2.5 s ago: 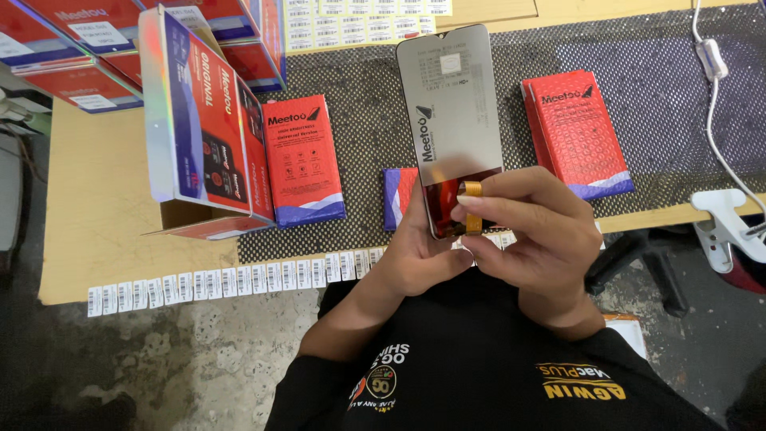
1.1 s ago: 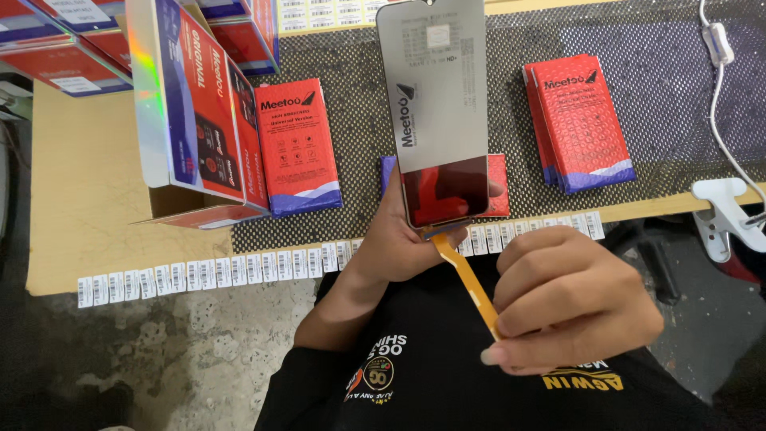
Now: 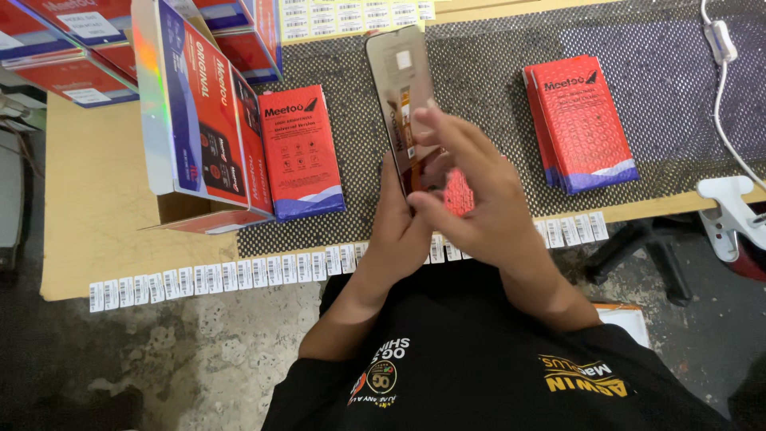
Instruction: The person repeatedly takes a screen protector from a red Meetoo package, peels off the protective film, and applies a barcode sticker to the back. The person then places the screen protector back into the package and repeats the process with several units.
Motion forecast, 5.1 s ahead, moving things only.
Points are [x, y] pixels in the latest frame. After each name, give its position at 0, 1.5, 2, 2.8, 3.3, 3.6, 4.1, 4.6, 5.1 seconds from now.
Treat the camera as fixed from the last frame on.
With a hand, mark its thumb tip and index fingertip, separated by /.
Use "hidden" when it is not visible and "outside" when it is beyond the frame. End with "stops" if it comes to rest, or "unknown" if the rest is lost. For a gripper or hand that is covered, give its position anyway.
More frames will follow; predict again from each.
black phone screen panel with silver back: [403, 114] [463, 194] [435, 168] [477, 167] [490, 161] [491, 155] [498, 160] [501, 169] [458, 166]
clear Meetoo printed protective film: hidden [463, 194] [438, 232] [489, 218] [494, 231] [490, 238] [497, 254] [482, 264] [441, 262]
left hand: [434, 189]/[420, 143] [454, 269]/[459, 268] [422, 265]/[414, 238] [403, 226]/[388, 160] [395, 224]/[385, 177] [393, 214]/[375, 163] [392, 215]/[375, 167] [377, 216]/[357, 169] [336, 201]/[317, 162]
right hand: [415, 190]/[426, 114] [486, 167]/[496, 172] [496, 272]/[497, 261] [591, 221]/[591, 218] [591, 230]/[591, 230] [592, 233]/[588, 228] [588, 230]/[605, 246] [600, 244]/[608, 261] [549, 248]/[565, 260]

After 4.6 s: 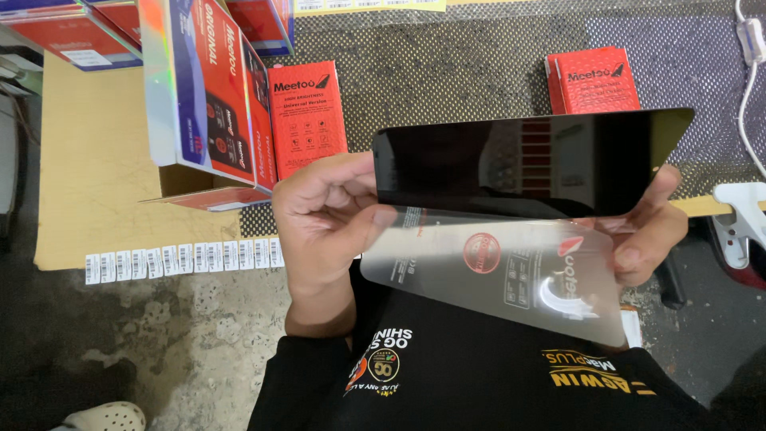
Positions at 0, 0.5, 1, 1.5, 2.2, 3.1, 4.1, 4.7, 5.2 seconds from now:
black phone screen panel with silver back: [524, 165] [481, 159] [472, 175] [452, 157] [452, 155] [461, 169] [485, 169] [485, 178] [483, 183]
clear Meetoo printed protective film: [497, 263] [456, 258] [442, 263] [445, 254] [467, 238] [461, 169] [485, 163] [488, 153] [486, 162]
left hand: [393, 207]/[375, 156] [350, 189]/[331, 146] [341, 182]/[322, 146] [329, 204]/[305, 165] [353, 217]/[321, 175] [365, 158]/[368, 126] [403, 163]/[413, 143] [398, 163]/[411, 146] [387, 162]/[399, 138]
right hand: [618, 248]/[625, 267] [568, 250]/[584, 264] [556, 279]/[577, 286] [570, 249]/[571, 240] [589, 209]/[579, 201] [567, 176]/[577, 185] [597, 138]/[604, 139] [600, 130]/[608, 128] [611, 147]/[620, 146]

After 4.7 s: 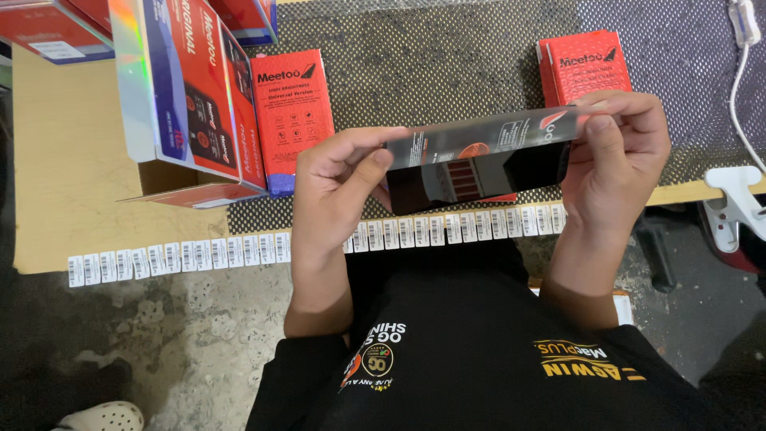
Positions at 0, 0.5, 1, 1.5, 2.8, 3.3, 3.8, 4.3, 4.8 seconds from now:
black phone screen panel with silver back: [479, 165] [477, 170] [468, 167] [454, 154] [465, 163] [479, 96] [484, 106] [493, 73] [506, 79]
clear Meetoo printed protective film: [481, 139] [479, 149] [468, 156] [457, 162] [468, 169] [479, 96] [484, 106] [493, 73] [506, 79]
left hand: [388, 151]/[401, 133] [377, 151]/[389, 126] [352, 148]/[363, 124] [351, 152]/[358, 126] [365, 153]/[372, 123] [385, 142]/[385, 107] [378, 155]/[377, 122] [383, 146]/[373, 116] [456, 186]/[415, 129]
right hand: [595, 113]/[603, 112] [606, 130]/[615, 130] [598, 160]/[609, 164] [593, 163]/[584, 163] [624, 184]/[627, 199] [458, 253]/[466, 158] [479, 233]/[496, 118] [502, 196]/[496, 116] [495, 146]/[501, 110]

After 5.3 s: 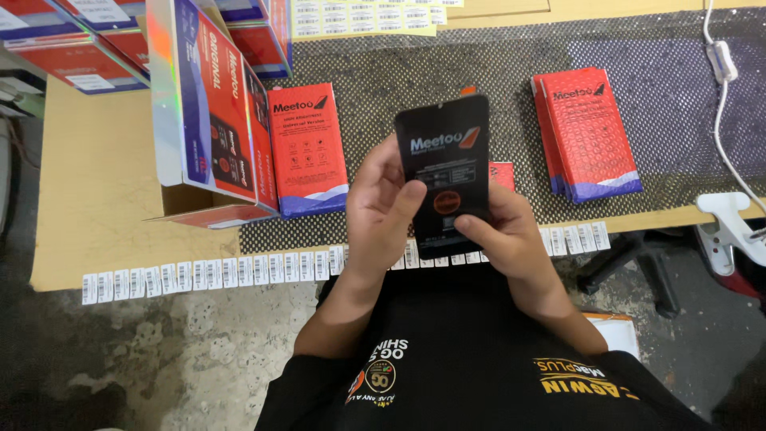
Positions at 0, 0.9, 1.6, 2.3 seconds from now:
black phone screen panel with silver back: [445, 177] [443, 180] [460, 180] [444, 120]
left hand: [422, 182]/[405, 126] [404, 172]/[420, 144] [401, 175]/[436, 158] [453, 202]/[436, 125]
right hand: [456, 224]/[453, 191] [457, 226]/[455, 196] [465, 225]/[466, 196] [439, 202]/[455, 137]

